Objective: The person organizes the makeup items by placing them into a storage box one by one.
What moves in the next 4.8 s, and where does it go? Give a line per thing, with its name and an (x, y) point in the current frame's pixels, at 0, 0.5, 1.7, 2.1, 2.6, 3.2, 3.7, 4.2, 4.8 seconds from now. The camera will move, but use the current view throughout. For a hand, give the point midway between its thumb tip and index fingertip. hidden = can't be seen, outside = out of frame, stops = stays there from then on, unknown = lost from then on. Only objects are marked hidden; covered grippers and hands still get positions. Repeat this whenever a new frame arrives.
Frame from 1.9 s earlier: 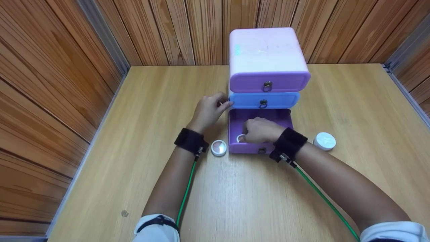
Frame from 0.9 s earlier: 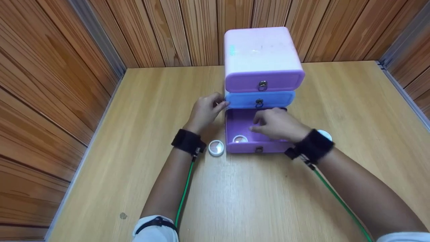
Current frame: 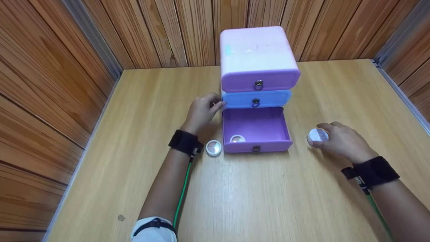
round white-lidded cosmetic jar: (318, 137) (317, 133) (258, 128) (253, 134) stops
right hand: (316, 135) (316, 131) (259, 132) (257, 138) (260, 138) (259, 139) (241, 125) (215, 146) (217, 152)

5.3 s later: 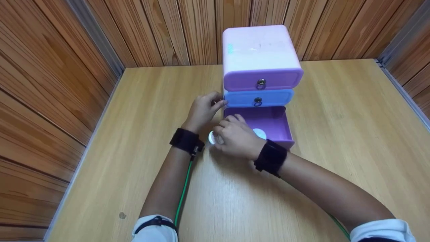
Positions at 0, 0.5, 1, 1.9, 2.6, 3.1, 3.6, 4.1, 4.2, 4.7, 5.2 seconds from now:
round clear-lidded makeup compact: (216, 138) (238, 125) (262, 120) (279, 132) (278, 137) (286, 138) (299, 142) stops
left hand: (229, 101) (229, 102) (229, 102) (229, 101) (229, 102) (229, 102) (223, 115) (220, 149) (221, 147) (229, 151) (230, 150)
right hand: (218, 140) (238, 126) (261, 124) (281, 135) (280, 138) (280, 137) (299, 133) (295, 146) (296, 146) (296, 147) (294, 150)

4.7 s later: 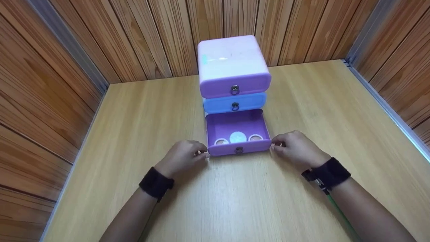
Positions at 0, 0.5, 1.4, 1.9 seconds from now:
purple drawer with ring pull: (238, 133) (238, 133) (237, 127) (236, 123)
left hand: (212, 155) (213, 154) (210, 139) (210, 132)
right hand: (274, 146) (273, 149) (270, 135) (267, 127)

